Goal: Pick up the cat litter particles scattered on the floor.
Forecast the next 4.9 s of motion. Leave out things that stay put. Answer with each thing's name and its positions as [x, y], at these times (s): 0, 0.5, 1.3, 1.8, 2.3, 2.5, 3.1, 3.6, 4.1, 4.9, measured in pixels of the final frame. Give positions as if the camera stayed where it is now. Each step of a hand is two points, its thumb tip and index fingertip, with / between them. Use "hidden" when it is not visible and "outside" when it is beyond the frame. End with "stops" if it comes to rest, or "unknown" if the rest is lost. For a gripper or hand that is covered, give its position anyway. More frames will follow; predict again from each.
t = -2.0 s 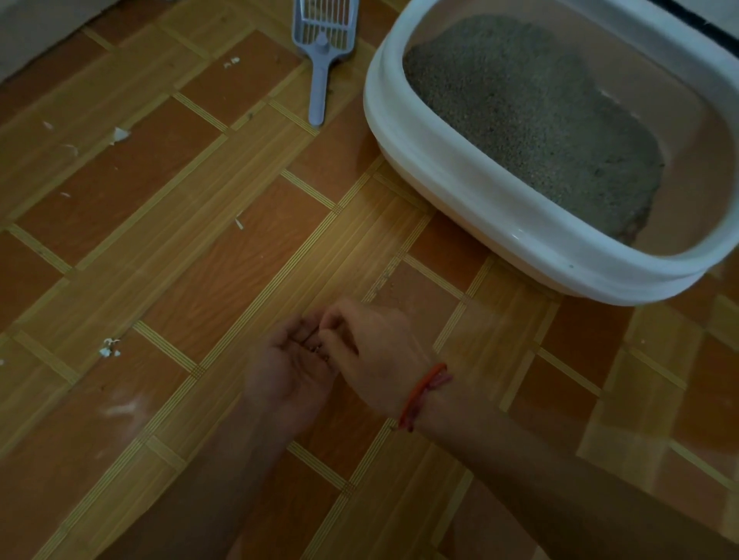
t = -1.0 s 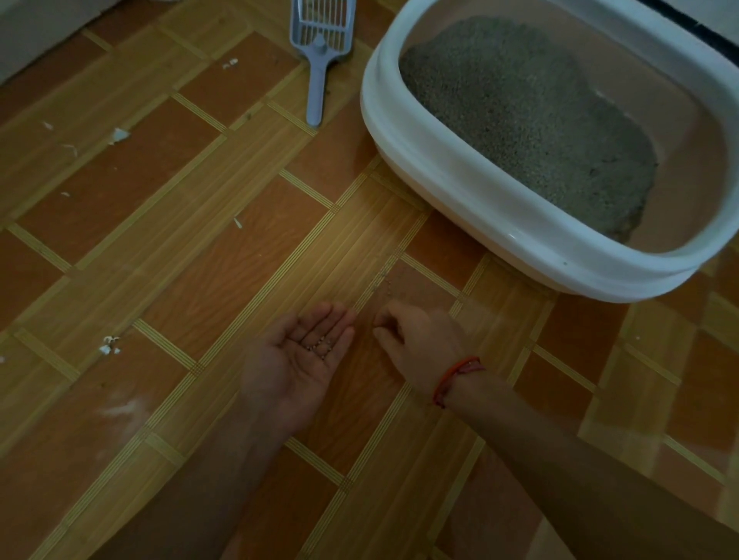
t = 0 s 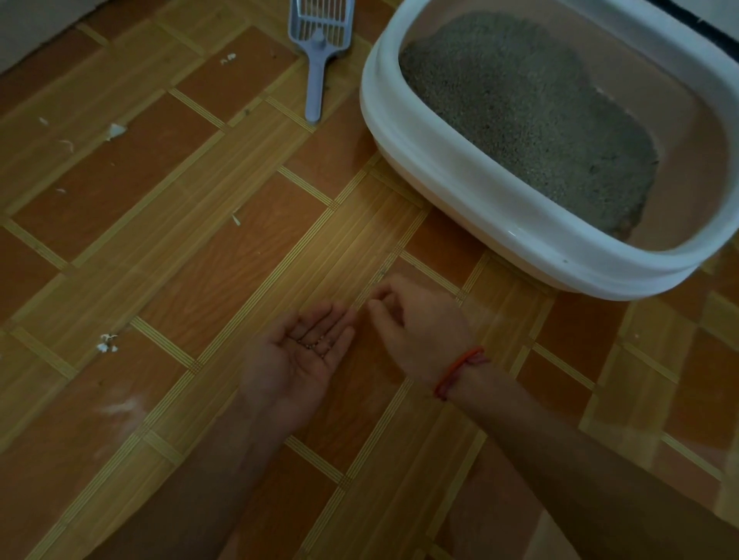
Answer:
right hand: [370, 296]/[368, 300] [385, 286]/[389, 292] [384, 286]/[384, 292] [336, 318]/[335, 320] [382, 289]/[380, 290] [402, 273]/[394, 276] [391, 270]/[387, 277] [315, 332]/[311, 333] [411, 285]/[404, 288] [397, 296]/[397, 300]

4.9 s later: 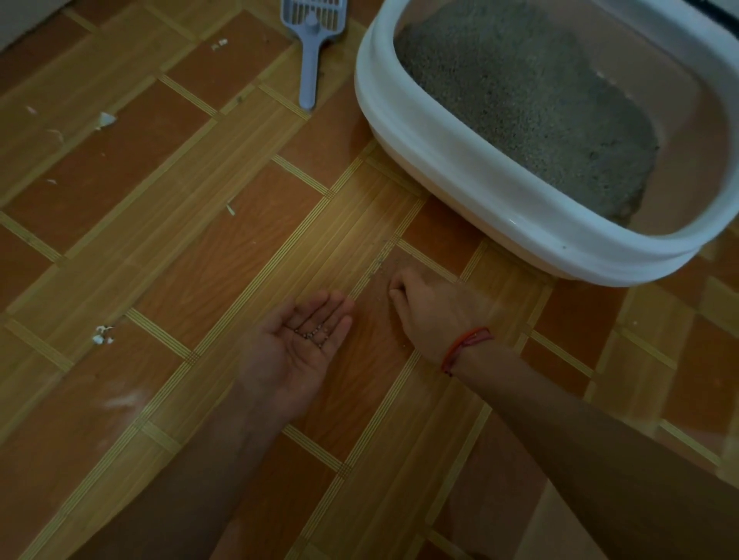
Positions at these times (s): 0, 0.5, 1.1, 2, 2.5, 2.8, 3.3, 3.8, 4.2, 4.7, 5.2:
right hand: [394, 285]/[395, 289] [312, 318]/[318, 312] [388, 291]/[385, 285] [389, 285]/[388, 292] [305, 319]/[307, 319] [297, 323]/[305, 317] [393, 288]/[390, 288] [391, 286]/[389, 293] [310, 325]/[313, 325] [386, 292]/[384, 289] [376, 293]/[379, 298]

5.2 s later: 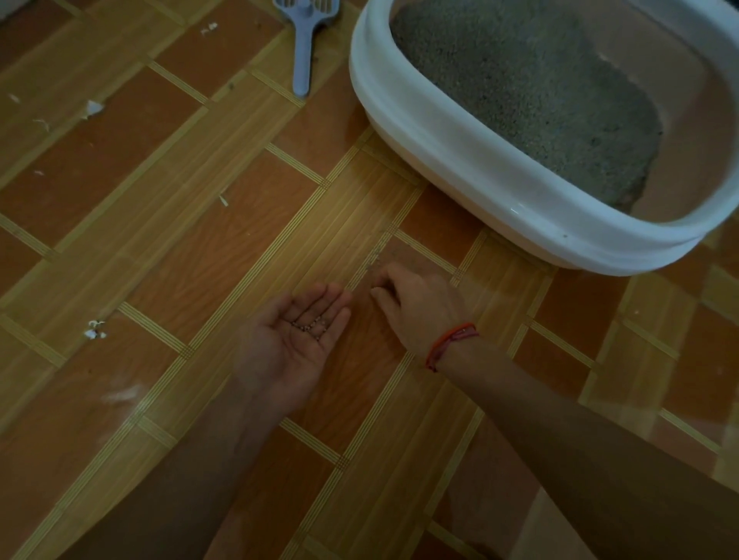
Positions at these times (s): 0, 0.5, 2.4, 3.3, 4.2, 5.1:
right hand: [373, 284]/[376, 289] [343, 293]/[345, 296] [330, 293]/[331, 295] [383, 252]/[385, 254] [310, 315]/[316, 311] [363, 280]/[366, 281]

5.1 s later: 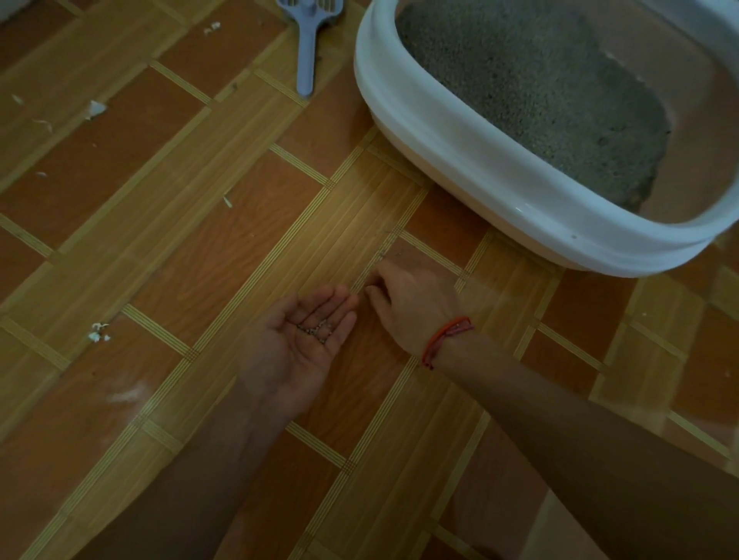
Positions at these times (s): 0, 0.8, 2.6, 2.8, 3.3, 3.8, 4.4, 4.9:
small pile of gray cat litter granules: [318, 330] [320, 342] [323, 340] [324, 339] [324, 340] [321, 346] [324, 341] [323, 339]
left hand: [304, 291]/[343, 294] [312, 301]/[348, 303] [312, 307]/[347, 310] [313, 302]/[347, 306] [313, 303]/[351, 308] [312, 308]/[340, 321] [313, 303]/[353, 309] [311, 302]/[352, 306]
right hand: [368, 282]/[371, 283] [338, 330]/[340, 324] [407, 303]/[401, 303] [428, 299]/[423, 303] [414, 305]/[417, 313] [338, 327]/[338, 331] [412, 300]/[410, 310] [405, 336]/[406, 339]

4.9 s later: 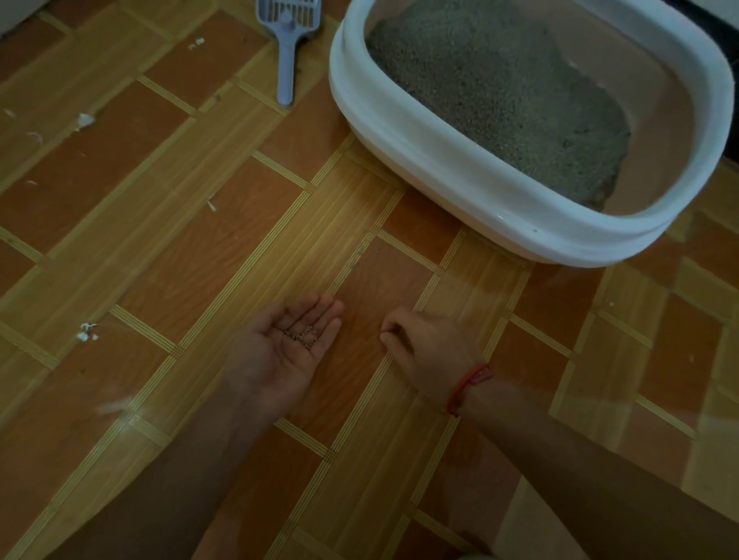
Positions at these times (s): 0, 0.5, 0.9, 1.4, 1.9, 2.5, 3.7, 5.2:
small pile of gray cat litter granules: [303, 333] [317, 330] [316, 334] [314, 336] [317, 336] [313, 335] [311, 336] [305, 337]
left hand: [292, 299]/[329, 300] [308, 294]/[342, 297] [308, 295]/[342, 299] [303, 299]/[340, 300] [302, 299]/[335, 304] [301, 302]/[333, 302] [310, 301]/[331, 304] [294, 300]/[329, 299]
right hand: [382, 328]/[384, 332] [338, 321]/[338, 320] [380, 295]/[376, 292] [392, 282]/[393, 286] [343, 308]/[344, 307] [350, 299]/[350, 294] [315, 315]/[319, 311] [369, 281]/[370, 288]

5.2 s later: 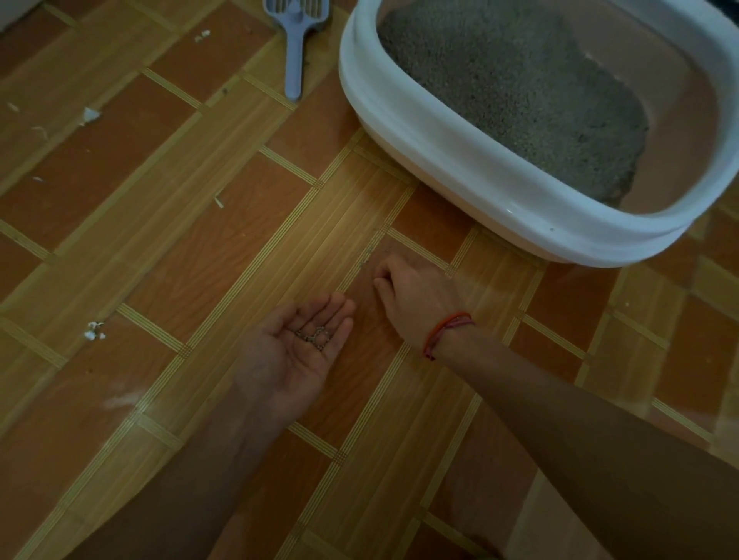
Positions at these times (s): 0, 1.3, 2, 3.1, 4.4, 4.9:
small pile of gray cat litter granules: [314, 337] [203, 355] [217, 358] [297, 319] [294, 324] hidden
left hand: [303, 300]/[339, 298] [192, 317]/[219, 307] [202, 320]/[234, 315] [293, 284]/[318, 285] [282, 289]/[315, 287] unknown
right hand: [379, 280]/[379, 287] [298, 292]/[299, 291] [291, 290]/[300, 298] [394, 249]/[390, 257] [391, 236]/[398, 247] [299, 303]/[305, 300]

